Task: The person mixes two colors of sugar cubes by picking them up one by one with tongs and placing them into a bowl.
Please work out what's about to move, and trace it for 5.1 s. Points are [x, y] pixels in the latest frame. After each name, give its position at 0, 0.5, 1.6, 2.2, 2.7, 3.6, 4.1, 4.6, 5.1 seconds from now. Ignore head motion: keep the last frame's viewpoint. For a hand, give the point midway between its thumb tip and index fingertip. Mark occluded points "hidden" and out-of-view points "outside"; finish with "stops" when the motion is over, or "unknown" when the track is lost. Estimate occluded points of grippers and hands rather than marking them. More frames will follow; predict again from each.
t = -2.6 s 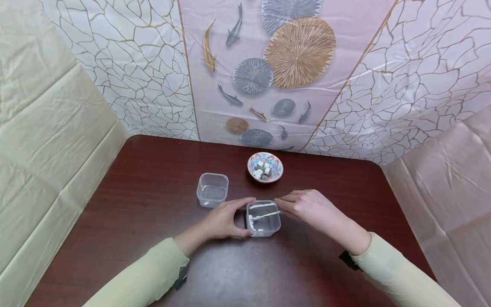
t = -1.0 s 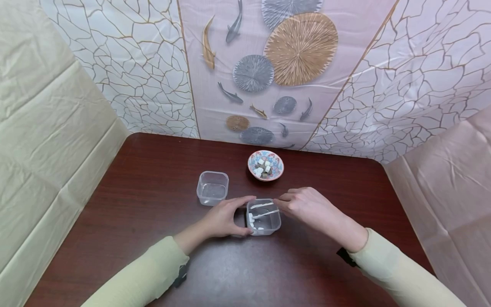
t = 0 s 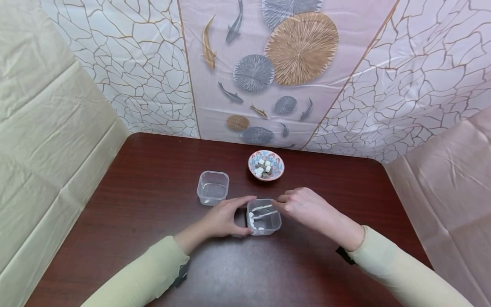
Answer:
white-tipped tongs: [272, 209] [273, 208] [271, 211] [272, 208] [274, 208] [285, 204] [288, 193] [289, 170] [281, 162]
white sugar cube: [252, 215] [252, 215] [254, 216] [254, 216] [256, 216] [258, 208] [259, 197] [264, 172] [261, 164]
right hand: [286, 203] [286, 203] [284, 203] [283, 206] [285, 207] [298, 202] [299, 191] [301, 169] [290, 161]

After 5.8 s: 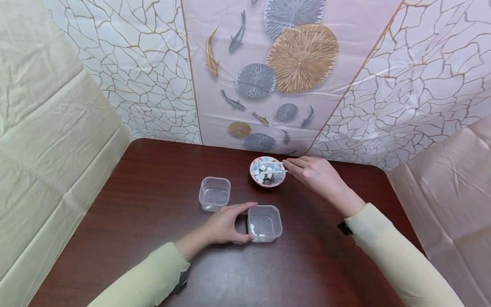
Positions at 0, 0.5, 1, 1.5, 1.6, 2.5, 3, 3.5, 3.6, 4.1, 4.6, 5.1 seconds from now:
white-tipped tongs: [282, 168] [283, 172] [289, 190] [287, 213] [286, 215] [273, 216] stops
right hand: [292, 166] [296, 172] [304, 190] [302, 210] [300, 211] [284, 211] [284, 208] [283, 210] [283, 209] [283, 214] [285, 212] [286, 212]

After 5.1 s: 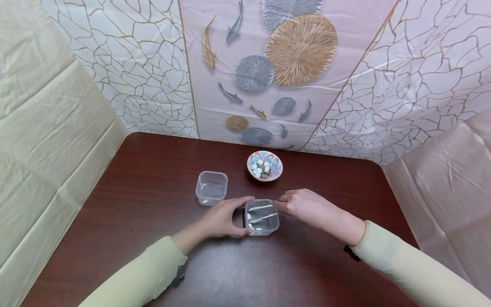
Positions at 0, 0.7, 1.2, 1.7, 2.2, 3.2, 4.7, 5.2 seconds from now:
white-tipped tongs: [272, 210] [273, 208] [275, 207] [284, 203] [292, 184] [291, 168] [280, 210] [272, 211]
white sugar cube: [249, 217] [249, 217] [251, 213] [256, 208] [264, 186] [267, 169] stops
right hand: [283, 207] [281, 206] [284, 206] [294, 201] [304, 183] [299, 166] [288, 206] [280, 208]

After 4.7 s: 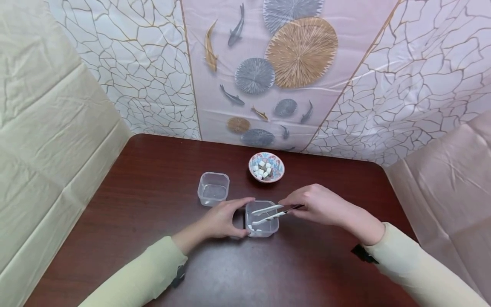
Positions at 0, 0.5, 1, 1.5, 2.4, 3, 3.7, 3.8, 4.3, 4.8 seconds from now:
white-tipped tongs: [281, 211] [273, 212] [273, 208] [271, 210] [293, 187] [296, 169] [299, 170] [300, 172] [295, 196] [280, 213]
white sugar cube: [250, 227] [249, 226] [250, 218] [250, 219] [265, 189] [272, 171] [270, 175] hidden hidden hidden
right hand: [290, 206] [281, 209] [281, 207] [280, 208] [304, 186] [305, 168] [309, 169] [309, 172] [305, 195] [288, 210]

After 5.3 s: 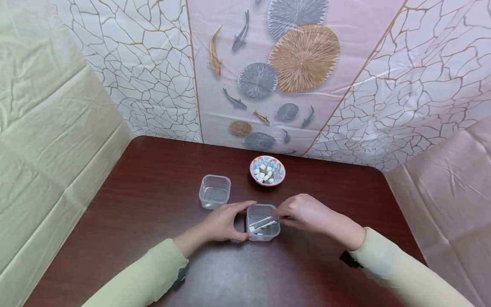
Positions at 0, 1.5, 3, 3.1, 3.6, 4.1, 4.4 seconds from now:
white-tipped tongs: [274, 219] [300, 177] [304, 182] [304, 186] [295, 207] [282, 216] [279, 217]
white sugar cube: [252, 229] [273, 179] [275, 174] stops
right hand: [282, 218] [309, 177] [314, 182] [313, 186] [302, 204] [292, 213] [289, 214]

